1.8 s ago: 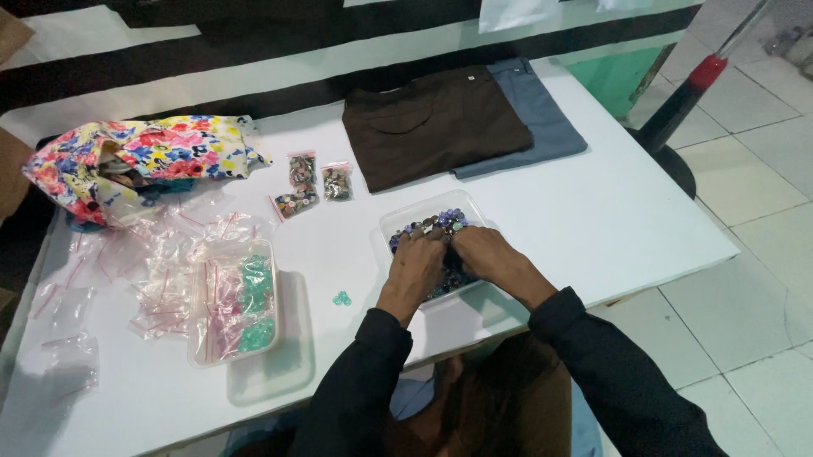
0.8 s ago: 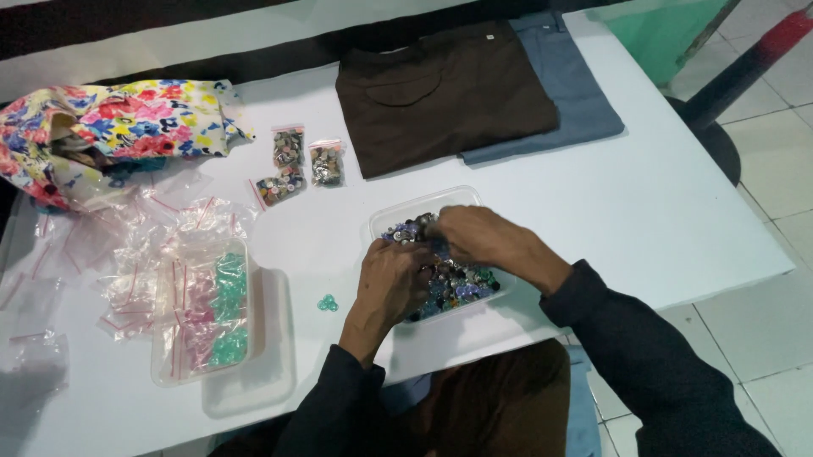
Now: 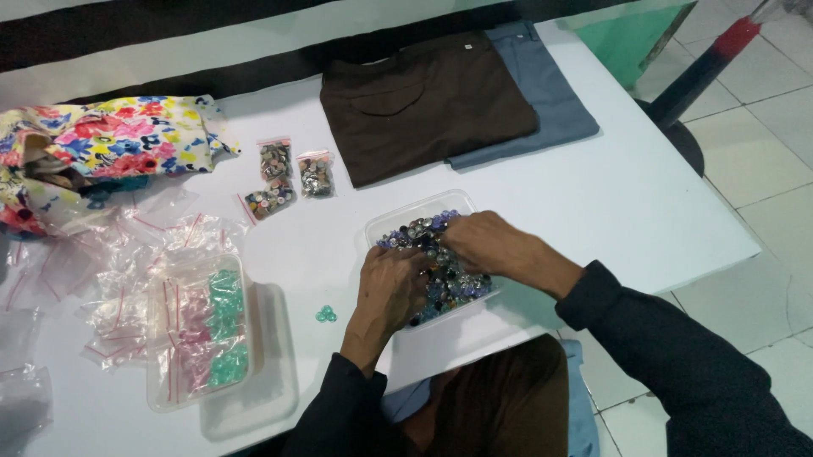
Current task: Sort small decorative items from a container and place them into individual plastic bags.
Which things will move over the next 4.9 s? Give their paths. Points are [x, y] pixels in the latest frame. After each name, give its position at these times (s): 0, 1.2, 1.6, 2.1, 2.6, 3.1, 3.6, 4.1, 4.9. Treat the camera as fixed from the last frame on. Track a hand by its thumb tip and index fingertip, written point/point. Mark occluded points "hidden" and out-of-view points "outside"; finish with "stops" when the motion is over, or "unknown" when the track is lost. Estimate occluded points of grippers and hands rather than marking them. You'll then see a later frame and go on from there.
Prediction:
left hand: [427, 275]/[430, 272] [425, 265]/[434, 251] [424, 263]/[434, 257] [425, 267]/[435, 259] [425, 269]/[435, 257] [433, 264]/[437, 253] [379, 308]/[376, 303] [318, 351]/[316, 345] [322, 316]/[316, 297]
right hand: [465, 250]/[460, 253] [438, 266]/[427, 265] [470, 249]/[461, 242] [471, 260]/[470, 256] [457, 260]/[452, 251] [450, 260]/[441, 246] [384, 311]/[378, 303] [335, 345]/[336, 337] [332, 317]/[329, 293]

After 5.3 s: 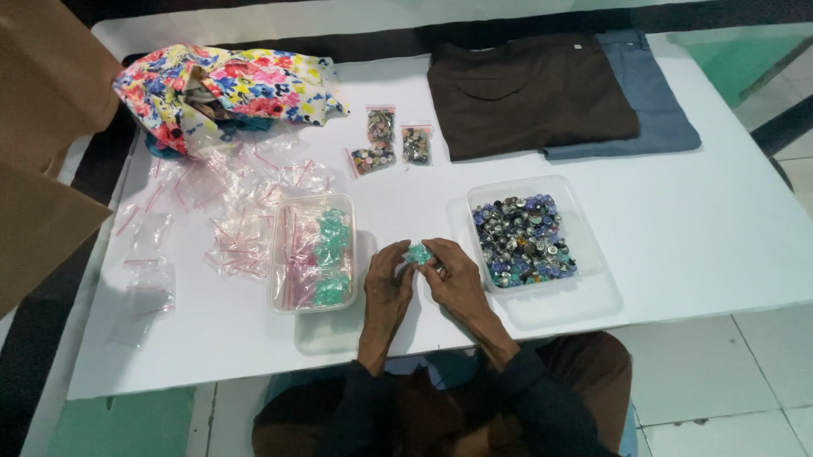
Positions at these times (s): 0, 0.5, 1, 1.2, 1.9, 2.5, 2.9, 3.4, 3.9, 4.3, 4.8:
left hand: [413, 265]/[410, 242] [484, 250]/[487, 237] [533, 266]/[527, 265] [527, 262]/[527, 258] [517, 251]/[527, 246] [519, 253]/[526, 247] [545, 231]/[546, 208] [551, 218]/[552, 208] [526, 216]/[525, 207] [410, 285]/[405, 278] [419, 277]/[410, 261]
right hand: [422, 265]/[423, 240] [522, 262]/[514, 249] [550, 241]/[546, 237] [567, 226]/[548, 225] [549, 231]/[544, 231] [542, 232]/[541, 232] [548, 221]/[538, 223] [554, 216]/[537, 213] [546, 203]/[538, 193] [438, 294]/[434, 286] [429, 276]/[430, 259]

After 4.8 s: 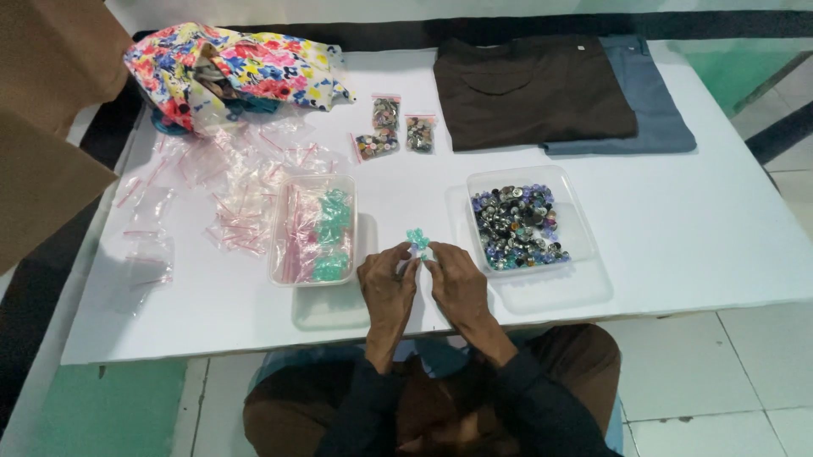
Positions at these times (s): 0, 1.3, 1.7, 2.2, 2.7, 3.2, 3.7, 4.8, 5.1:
left hand: [417, 261]/[410, 245] [494, 235]/[507, 228] [498, 224]/[508, 213] [409, 278]/[398, 260] [411, 251]/[414, 245] [422, 261]/[424, 253] [511, 230]/[517, 226] [506, 239]/[521, 238] [500, 243]/[514, 240]
right hand: [428, 260]/[430, 244] [533, 224]/[529, 217] [527, 212]/[525, 200] [425, 280]/[425, 271] [424, 263]/[426, 252] [427, 266]/[422, 253] [563, 249]/[539, 248] [568, 229]/[551, 230] [537, 229]/[527, 229]

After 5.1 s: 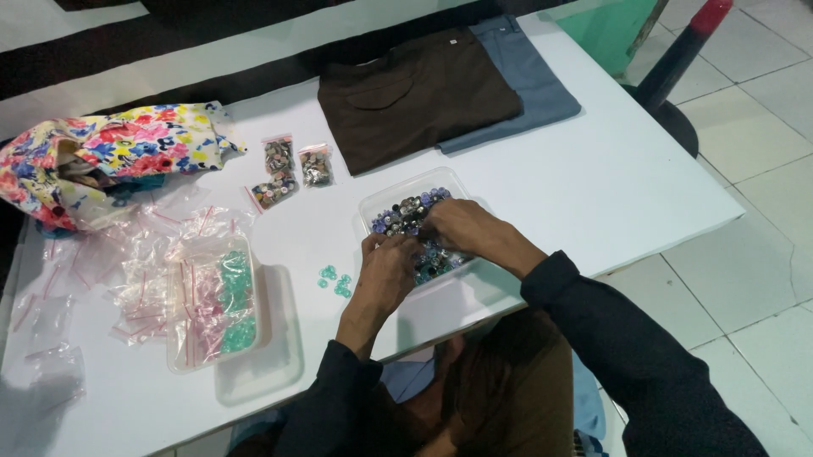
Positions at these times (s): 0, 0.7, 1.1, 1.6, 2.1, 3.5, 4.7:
left hand: [406, 260]/[421, 253] [408, 259]/[421, 256] [408, 258]/[422, 257] [423, 243]/[430, 246] [417, 232]/[427, 228] [411, 228]/[412, 215] [422, 251]/[423, 232]
right hand: [440, 235]/[433, 237] [447, 238]/[442, 232] [451, 233]/[445, 230] [450, 241]/[447, 237] [460, 256]/[453, 250] [443, 268]/[440, 262] [433, 243]/[427, 234]

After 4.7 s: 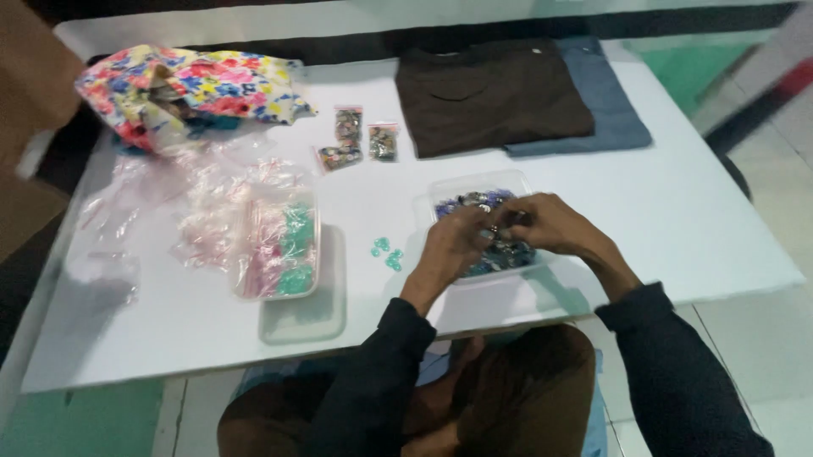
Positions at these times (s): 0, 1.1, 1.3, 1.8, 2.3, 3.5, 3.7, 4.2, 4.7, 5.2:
small clear zip bag: hidden hidden hidden hidden hidden hidden [182, 255] [147, 236] [195, 198] [346, 209]
left hand: [486, 242]/[492, 223] [373, 283]/[374, 271] [372, 283]/[366, 264] [372, 269]/[371, 244] [364, 283]/[365, 256] [180, 278]/[137, 263] [186, 276]/[146, 262] [197, 271]/[173, 259] [146, 264]/[114, 255] [343, 217]/[338, 209]
right hand: [503, 236]/[496, 226] [382, 286]/[382, 272] [386, 292]/[401, 260] [381, 269]/[385, 240] [378, 270]/[382, 238] [197, 251]/[202, 246] [192, 248]/[191, 252] [154, 210]/[137, 207] [201, 181]/[202, 172] [358, 207]/[348, 201]

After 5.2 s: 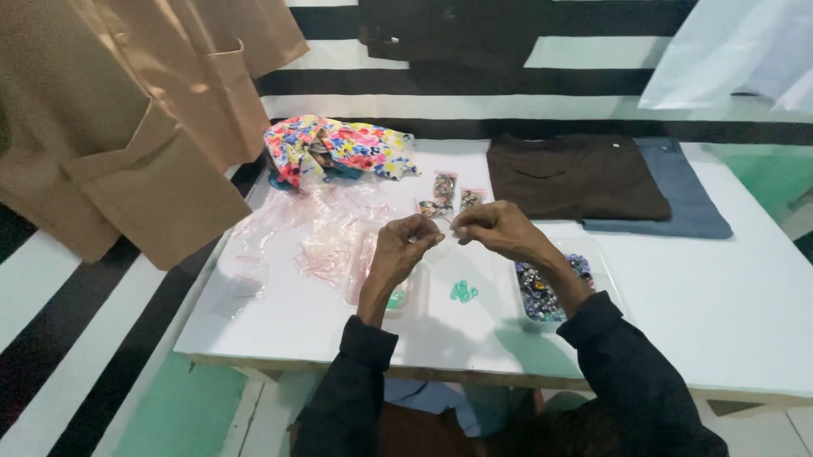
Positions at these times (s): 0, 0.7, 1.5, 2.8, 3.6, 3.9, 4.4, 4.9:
small clear zip bag: [447, 234] [487, 241] [479, 238] [473, 280] [440, 273] [446, 275] [444, 272] [434, 276]
pinch of teal buttons: hidden hidden hidden hidden [468, 281] [477, 284] [457, 255] [427, 290]
left hand: [441, 241]/[439, 234] [490, 231]/[486, 231] [469, 234]/[476, 232] [466, 284]/[468, 278] [431, 275]/[436, 268] [439, 278]/[440, 275] [439, 274]/[439, 271] [428, 277]/[429, 268]
right hand: [459, 232]/[451, 227] [495, 241]/[482, 234] [484, 242]/[477, 235] [487, 281]/[476, 277] [475, 296]/[470, 288] [481, 290]/[477, 284] [455, 259]/[455, 249] [468, 283]/[456, 266]

